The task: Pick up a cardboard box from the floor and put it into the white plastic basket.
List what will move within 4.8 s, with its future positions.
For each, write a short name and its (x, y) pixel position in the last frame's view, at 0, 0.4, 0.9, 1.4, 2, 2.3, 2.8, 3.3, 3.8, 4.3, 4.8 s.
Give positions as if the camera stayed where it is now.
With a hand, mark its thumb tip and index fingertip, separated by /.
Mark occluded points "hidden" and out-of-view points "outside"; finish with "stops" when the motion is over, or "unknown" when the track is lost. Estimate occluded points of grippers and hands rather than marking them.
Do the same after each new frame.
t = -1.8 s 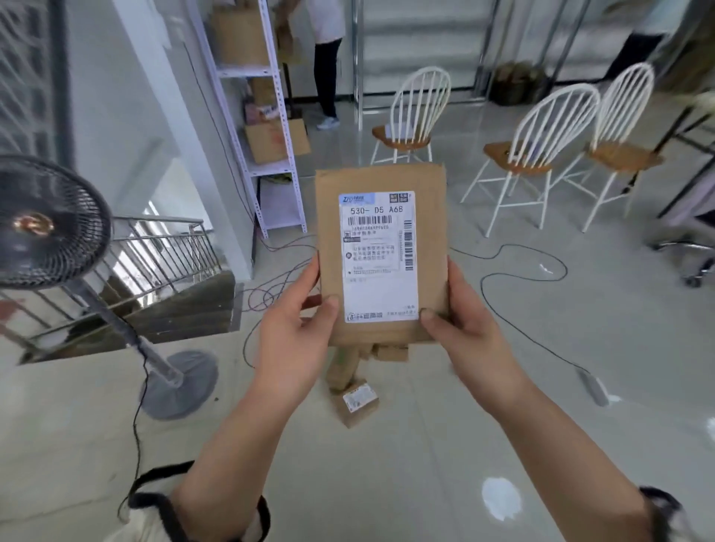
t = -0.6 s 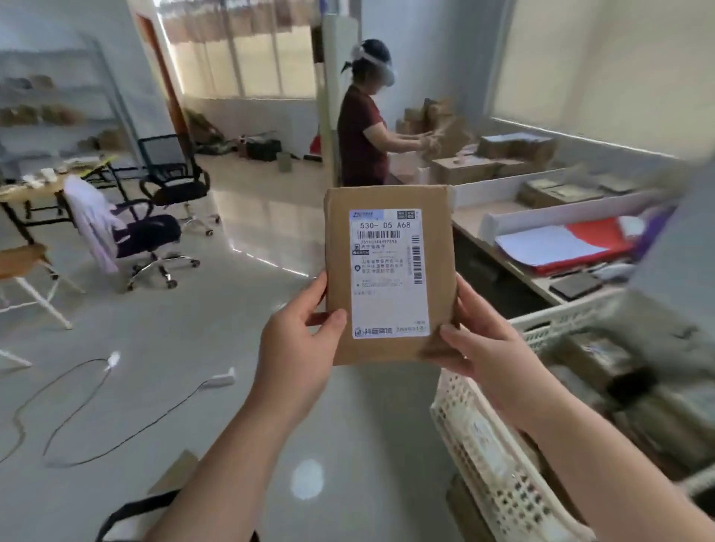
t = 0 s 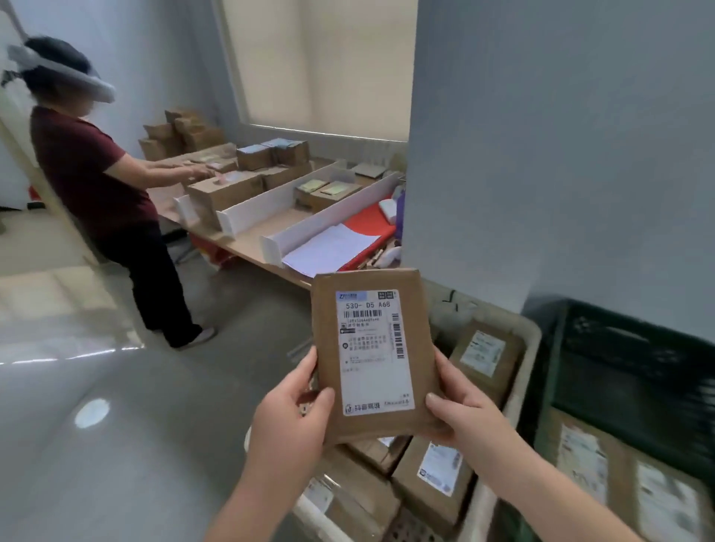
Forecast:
cardboard box with blue-topped 530 label: (373, 353) (401, 347) (441, 405) (453, 414) (454, 415) (458, 418) (446, 427) (446, 427) hidden hidden hidden
left hand: (325, 394)/(320, 341) (364, 369)/(370, 343) (413, 411)/(419, 395) (428, 421)/(431, 405) (431, 422)/(433, 406) (432, 424)/(427, 411) (412, 332)/(397, 312) outside unknown
right hand: (422, 401)/(417, 343) (433, 399)/(446, 359) (455, 440)/(481, 434) (454, 444)/(480, 433) (451, 440)/(481, 429) (449, 444)/(481, 432) (439, 373)/(445, 333) (149, 533)/(145, 441) unknown

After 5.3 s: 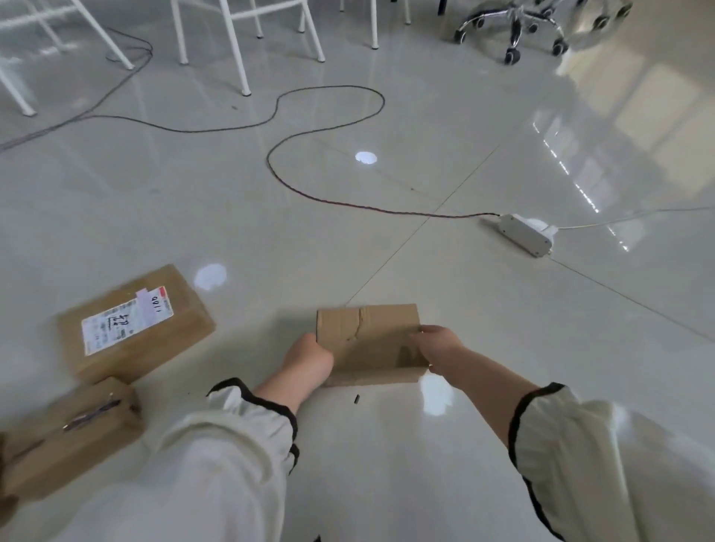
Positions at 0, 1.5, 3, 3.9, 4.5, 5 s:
cardboard box marked 7786: (369, 343) (362, 387) (368, 394) hidden hidden hidden
left hand: (326, 356)/(322, 353) (320, 384)/(297, 383) (327, 402)/(330, 392) unknown
right hand: (414, 339)/(416, 329) (411, 392)/(424, 385) (408, 399)/(391, 387) unknown

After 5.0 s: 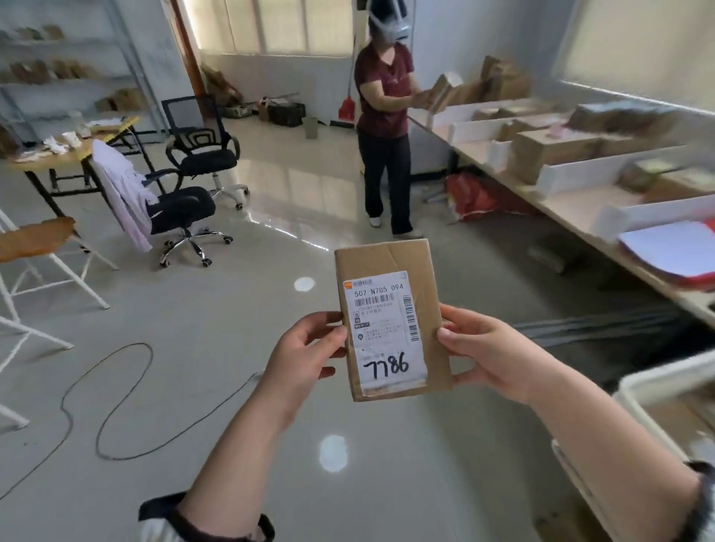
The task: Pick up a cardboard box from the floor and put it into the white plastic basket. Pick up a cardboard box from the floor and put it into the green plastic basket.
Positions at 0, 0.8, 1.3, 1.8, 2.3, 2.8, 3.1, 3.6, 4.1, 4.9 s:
cardboard box marked 7786: (392, 320) outside outside outside outside outside outside outside outside hidden
left hand: (341, 326)/(346, 316) outside outside outside outside outside outside outside (643, 344)/(629, 286) outside
right hand: (437, 335)/(419, 307) outside outside outside outside outside outside outside outside/(710, 296) outside

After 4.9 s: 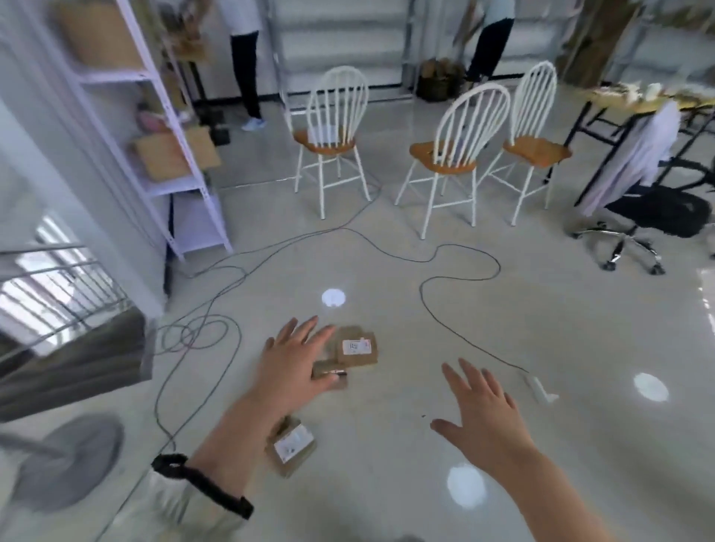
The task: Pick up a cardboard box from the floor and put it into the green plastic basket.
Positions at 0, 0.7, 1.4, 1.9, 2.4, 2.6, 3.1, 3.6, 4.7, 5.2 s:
cardboard box marked 1100: (356, 348) (356, 348) (356, 348) (357, 346) (367, 354) (366, 353) (363, 351) (368, 326) (412, 101) (491, 86)
left hand: (339, 371)/(333, 317) (327, 323)/(318, 306) (347, 355)/(347, 335) (347, 356)/(343, 351) (358, 348)/(355, 337) (357, 346)/(353, 332) (353, 351)/(354, 352) (357, 333)/(359, 327) (373, 108)/(379, 93) (454, 91)/(464, 72)
right hand: (428, 413)/(445, 355) (384, 332)/(388, 311) (379, 355)/(384, 338) (371, 342)/(372, 340) (375, 367)/(372, 367) (378, 365)/(379, 367) (377, 353)/(375, 351) (382, 334)/(377, 324) (449, 128)/(432, 95) (520, 132)/(513, 88)

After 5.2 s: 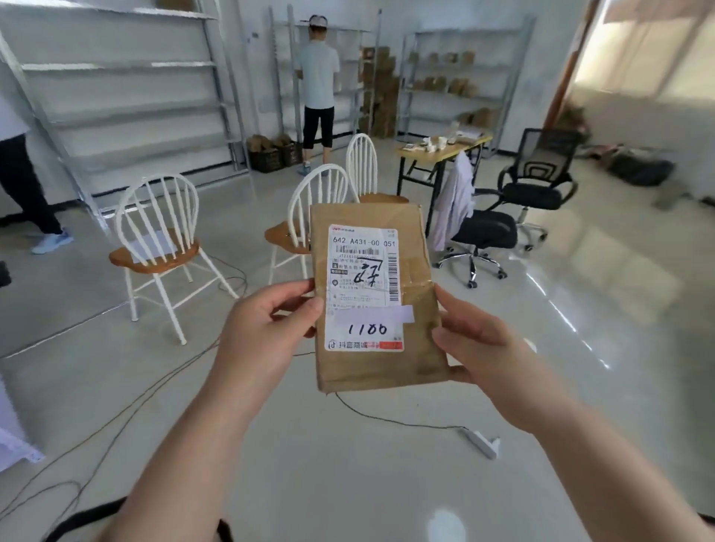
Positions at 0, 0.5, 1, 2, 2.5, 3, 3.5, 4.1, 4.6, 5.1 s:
cardboard box marked 1100: (378, 296) outside hidden hidden hidden hidden hidden hidden hidden hidden
left hand: (319, 295)/(328, 279) (605, 399)/(636, 391) unknown
right hand: (433, 330)/(409, 290) outside unknown

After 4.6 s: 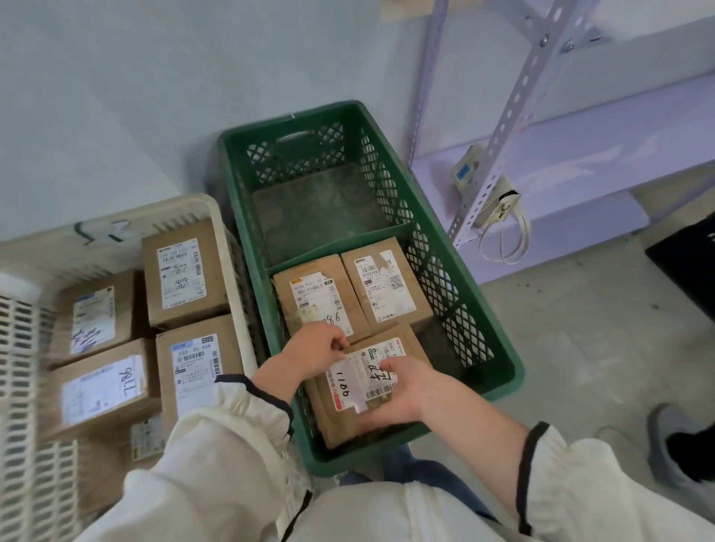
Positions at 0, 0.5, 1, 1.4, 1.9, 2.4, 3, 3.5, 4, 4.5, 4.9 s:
cardboard box marked 1100: (366, 382) (367, 389) (369, 393) (375, 436) hidden hidden hidden hidden hidden hidden hidden
left hand: (344, 354)/(346, 347) (337, 356)/(345, 358) (313, 317)/(314, 299) outside unknown
right hand: (374, 369)/(366, 382) (356, 385)/(394, 372) (388, 337)/(396, 322) (290, 351)/(237, 296) outside unknown

